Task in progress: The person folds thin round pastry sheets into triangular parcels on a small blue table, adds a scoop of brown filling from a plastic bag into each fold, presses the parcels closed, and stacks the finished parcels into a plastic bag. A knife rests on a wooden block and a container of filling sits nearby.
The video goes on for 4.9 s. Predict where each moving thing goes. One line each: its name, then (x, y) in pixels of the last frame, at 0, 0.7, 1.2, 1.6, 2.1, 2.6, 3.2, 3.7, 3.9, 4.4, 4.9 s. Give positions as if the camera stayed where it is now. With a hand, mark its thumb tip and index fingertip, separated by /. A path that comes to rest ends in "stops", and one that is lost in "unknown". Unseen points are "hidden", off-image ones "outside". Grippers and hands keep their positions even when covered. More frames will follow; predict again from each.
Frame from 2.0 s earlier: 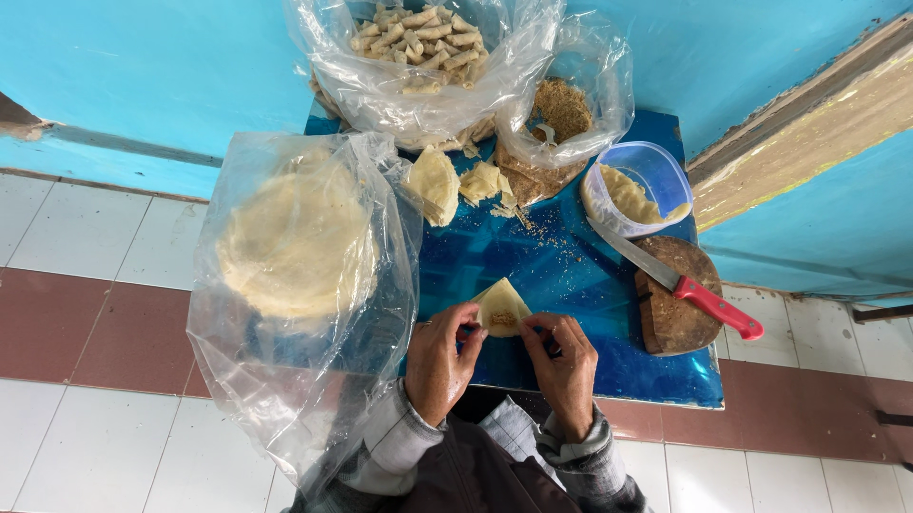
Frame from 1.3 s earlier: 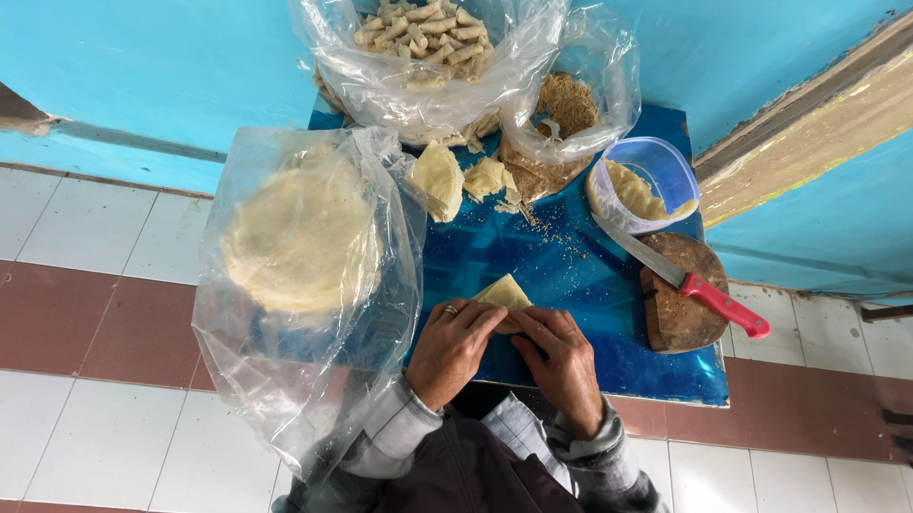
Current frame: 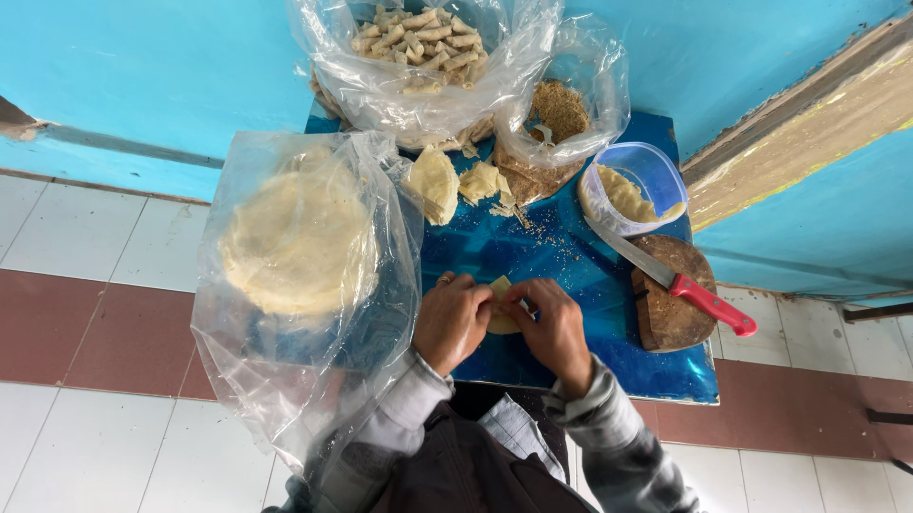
small pastry wrapper with filling: (501, 295) (503, 290) (503, 286) (500, 280) (528, 245) hidden hidden hidden hidden hidden hidden
left hand: (487, 304)/(486, 299) (491, 299)/(492, 294) (481, 304)/(494, 277) (497, 279)/(492, 281) (500, 279)/(494, 291) (506, 307)/(512, 285) (505, 308)/(501, 292) (508, 315)/(506, 300) (506, 316)/(501, 305) (508, 321)/(501, 312) (500, 316)/(489, 313)
right hand: (505, 305)/(511, 294) (506, 307)/(507, 296) (513, 298)/(510, 282) (507, 298)/(508, 275) (539, 254)/(532, 241) (573, 114)/(565, 85) (617, 221)/(630, 214) (544, 312)/(508, 285) (554, 310)/(514, 284) (561, 293)/(529, 274) (558, 151)/(566, 144)

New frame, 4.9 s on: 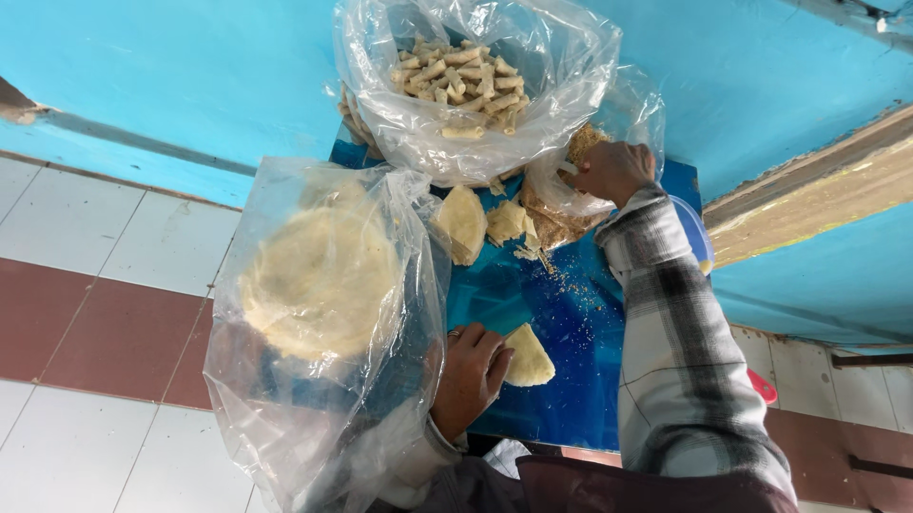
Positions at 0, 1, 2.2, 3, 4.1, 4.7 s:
small pale spoon: (568, 168) (560, 320) (589, 278) (562, 164) stops
left hand: (510, 353)/(499, 349) (504, 353)/(495, 335) (509, 360)/(504, 349) (501, 373)/(505, 361) (501, 361)/(501, 357) (498, 354)/(496, 353)
right hand: (575, 184)/(583, 177) (586, 320)/(584, 311) (624, 288)/(618, 279) (613, 180)/(618, 154) (538, 370)/(543, 350) (531, 374)/(538, 353)

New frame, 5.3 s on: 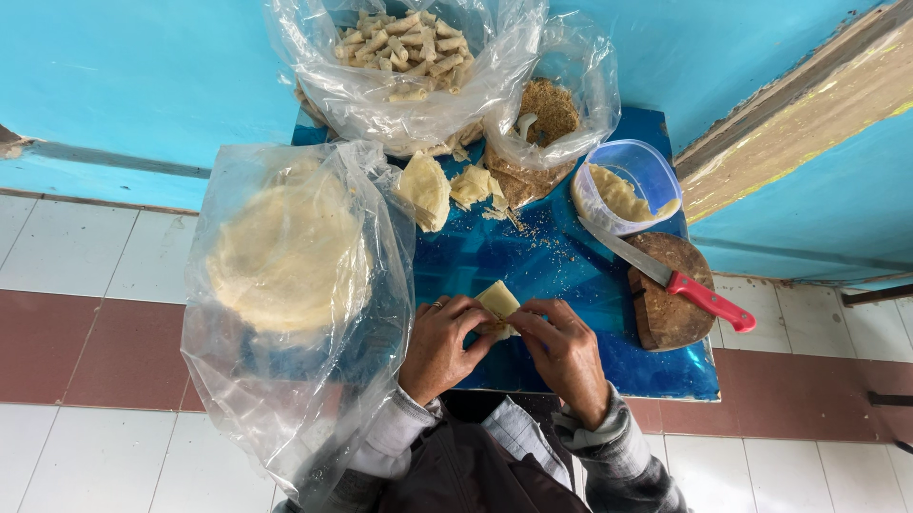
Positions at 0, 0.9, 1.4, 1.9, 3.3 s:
right hand: (521, 329)/(513, 316) (538, 333)/(536, 324) (524, 348)/(514, 331) (527, 350)/(517, 329) (535, 343)/(525, 326)

